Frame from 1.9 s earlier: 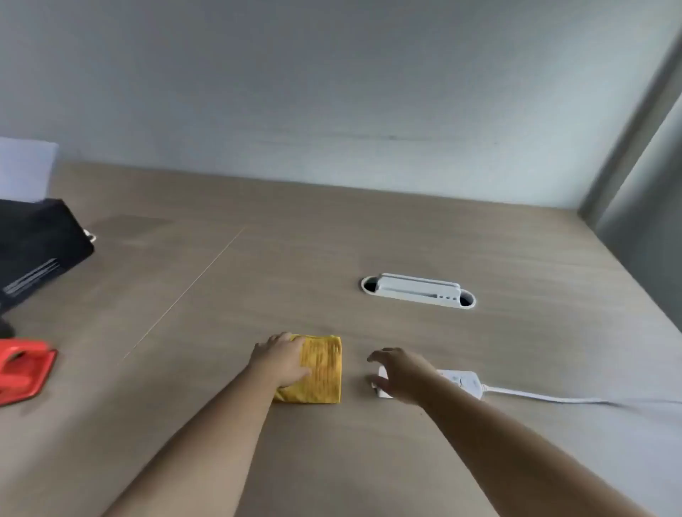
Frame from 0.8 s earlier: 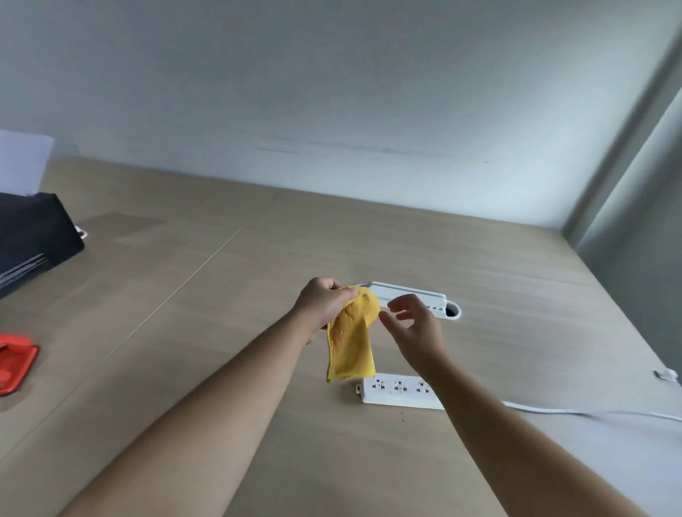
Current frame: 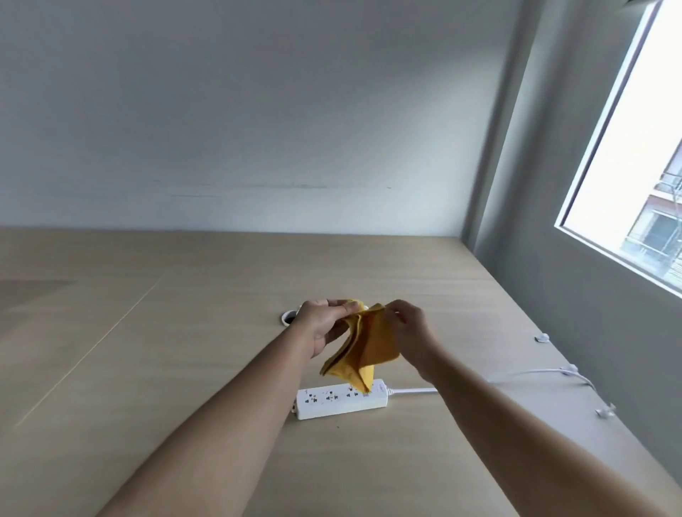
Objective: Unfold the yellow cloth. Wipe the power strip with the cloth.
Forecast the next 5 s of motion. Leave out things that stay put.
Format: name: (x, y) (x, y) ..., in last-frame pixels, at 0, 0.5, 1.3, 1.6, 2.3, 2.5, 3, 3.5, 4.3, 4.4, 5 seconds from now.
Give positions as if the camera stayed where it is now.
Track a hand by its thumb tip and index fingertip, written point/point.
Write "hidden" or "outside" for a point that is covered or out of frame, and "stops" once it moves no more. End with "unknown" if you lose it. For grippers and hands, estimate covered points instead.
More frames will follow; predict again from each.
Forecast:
yellow cloth: (360, 345) (376, 383) (378, 322) (394, 320) (400, 391) (375, 404) (350, 400) (341, 377) (339, 370) (326, 383) (323, 382)
white power strip with cable: (341, 400) (341, 400) (341, 400) (341, 400) (338, 396) (337, 401) (327, 402) (333, 402) (337, 402) (350, 398) (349, 399)
left hand: (361, 305)/(356, 305) (352, 328)/(353, 330) (358, 223)/(358, 226) (350, 308)/(356, 309) (309, 409)/(303, 373) (308, 421)/(306, 386) (307, 416)/(300, 395) (308, 416)/(301, 394) (308, 418)/(300, 395) stops
right hand: (386, 315)/(378, 322) (393, 310)/(394, 320) (374, 320)/(372, 322) (405, 281)/(400, 284) (399, 371)/(391, 354) (364, 387)/(347, 375) (339, 386)/(333, 394) (333, 373)/(316, 372) (324, 380)/(299, 379) (321, 400)/(291, 400) (322, 397)/(288, 395)

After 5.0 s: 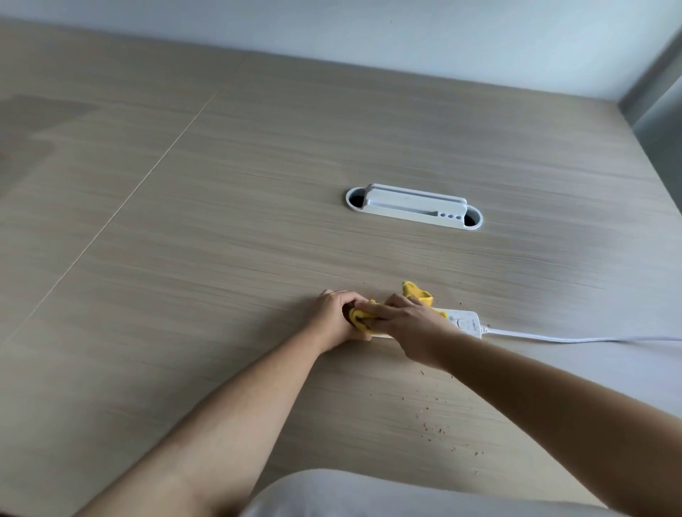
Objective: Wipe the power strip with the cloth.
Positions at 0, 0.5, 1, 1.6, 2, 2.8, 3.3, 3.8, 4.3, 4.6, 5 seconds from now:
yellow cloth: (401, 305) (391, 313) (468, 307) (426, 325) (433, 325) (460, 328) (535, 341) (537, 327) (478, 336) stops
left hand: (372, 340)/(367, 306) (375, 337)/(373, 305) (376, 333)/(378, 301) (373, 327)/(372, 311) (372, 328)/(370, 313) (397, 335)/(398, 307) (392, 331)/(398, 308) (393, 333)/(399, 307) (393, 335)/(398, 306) stops
right hand: (397, 322)/(354, 311) (403, 327)/(360, 321) (441, 318)/(414, 284) (417, 356)/(386, 334) (427, 361)/(398, 335) (460, 360)/(432, 326) (510, 364)/(502, 325) (502, 336)/(476, 295) (480, 374)/(453, 330) (481, 370)/(448, 329) (462, 359)/(442, 341)

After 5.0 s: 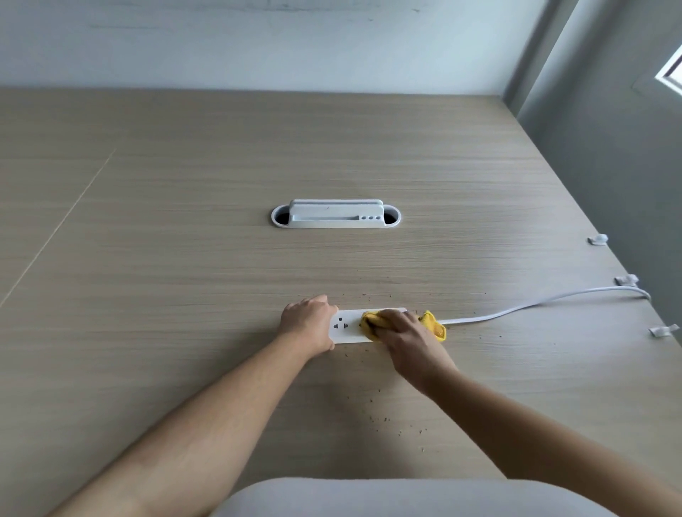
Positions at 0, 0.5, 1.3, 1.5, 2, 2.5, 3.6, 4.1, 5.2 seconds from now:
yellow cloth: (403, 325) (430, 318) (401, 321) (406, 324) (397, 323) (341, 325) (377, 321) (396, 319) (419, 313)
left hand: (334, 342)/(331, 315) (333, 344)/(333, 314) (333, 341)/(333, 313) (333, 342)/(335, 311) (323, 345)/(321, 312) (319, 347)/(304, 308) (316, 343)/(313, 311) (347, 338)/(344, 306) (343, 341)/(342, 312)
right hand: (394, 347)/(374, 334) (426, 310)/(418, 295) (397, 312)/(376, 306) (397, 332)/(374, 330) (383, 328)/(366, 310) (323, 328)/(300, 309) (357, 334)/(337, 323) (385, 328)/(367, 309) (422, 326)/(391, 304)

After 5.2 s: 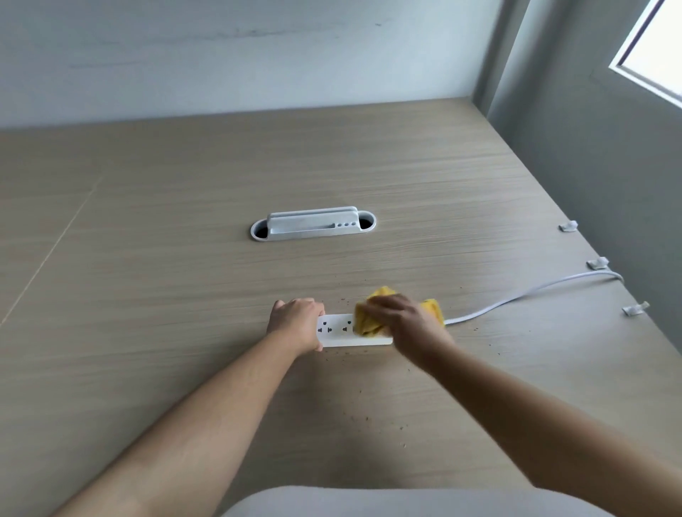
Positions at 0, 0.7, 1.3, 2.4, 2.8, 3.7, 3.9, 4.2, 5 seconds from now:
yellow cloth: (392, 311) (457, 336) (448, 331) (504, 323) (484, 327) (565, 299) (590, 298) (513, 313) (554, 347)
white power strip with cable: (343, 330) (344, 329) (345, 328) (331, 324) (329, 322) (338, 324) stops
left hand: (323, 346)/(321, 317) (322, 346)/(320, 318) (329, 347)/(333, 303) (372, 314)/(375, 312) (381, 320)/(381, 307) (418, 303)/(422, 306) (418, 308)/(423, 308) (431, 312)/(432, 309) (374, 325)/(365, 291)
right hand: (397, 324)/(364, 305) (441, 326)/(429, 325) (452, 314)/(433, 304) (495, 305)/(486, 303) (472, 309)/(464, 305) (550, 291)/(540, 288) (567, 288)/(558, 285) (488, 311)/(477, 301) (543, 332)/(533, 322)

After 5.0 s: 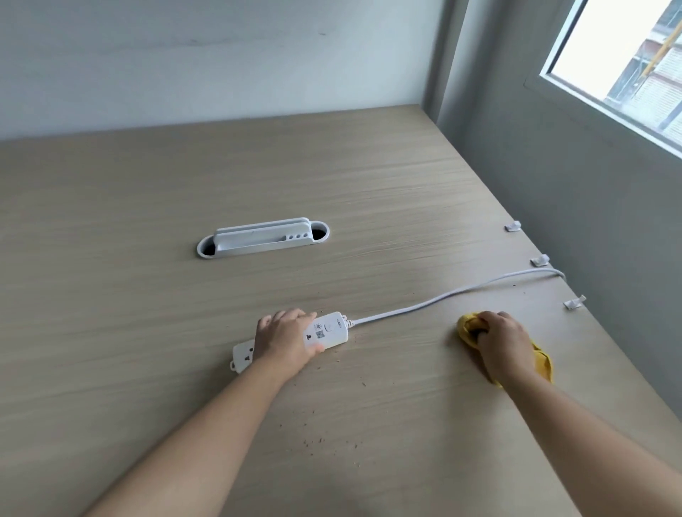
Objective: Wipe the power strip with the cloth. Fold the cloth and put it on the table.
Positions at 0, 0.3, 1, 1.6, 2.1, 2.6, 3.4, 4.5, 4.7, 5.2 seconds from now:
yellow cloth: (501, 348) (401, 360) (274, 370) (265, 357) (285, 317) (106, 286) (131, 432) (130, 420) (121, 420) (98, 420)
left hand: (325, 341)/(316, 305) (363, 385)/(348, 336) (264, 359)/(267, 346) (241, 341)/(232, 354) (179, 408)/(205, 380) outside outside (202, 374)/(190, 372) (186, 370)/(187, 377) (28, 404)/(33, 419)
right hand: (490, 334)/(481, 323) (407, 333)/(402, 324) (272, 354)/(274, 348) (264, 337)/(263, 328) (271, 210)/(260, 227) (158, 197)/(150, 205) (194, 426)/(189, 426) (195, 448)/(199, 450) (170, 440)/(177, 443) (57, 466)/(46, 467)

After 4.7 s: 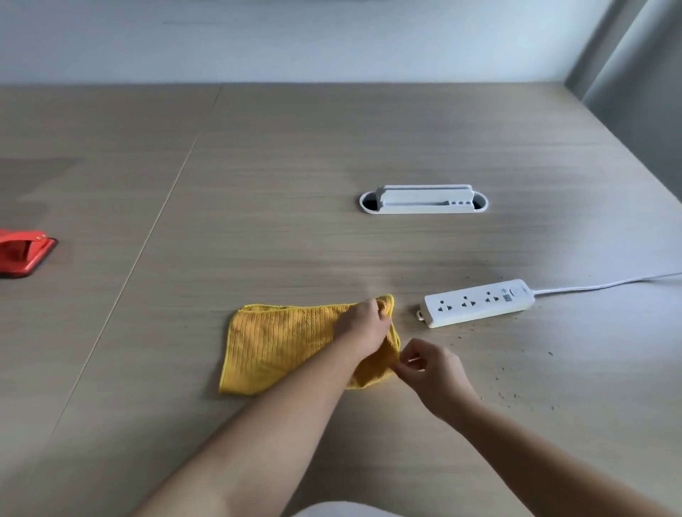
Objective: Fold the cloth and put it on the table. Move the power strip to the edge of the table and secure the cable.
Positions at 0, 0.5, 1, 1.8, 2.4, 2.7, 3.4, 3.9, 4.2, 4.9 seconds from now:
yellow cloth: (304, 344) (287, 341) (282, 347) (321, 299) (311, 293) (311, 293) (311, 293) hidden hidden hidden
white power strip with cable: (477, 303) (477, 303) (477, 303) (477, 303) (464, 305) (463, 310) outside outside outside outside
left hand: (382, 309)/(376, 316) (262, 312)/(259, 327) (239, 336)/(215, 337) (303, 321)/(292, 287) (441, 316)/(433, 266) (456, 323)/(451, 293) outside outside outside outside
right hand: (392, 365)/(401, 369) (301, 367)/(292, 366) (310, 326)/(320, 327) (337, 323)/(339, 286) (518, 302)/(483, 265) (517, 311)/(505, 279) outside outside outside outside

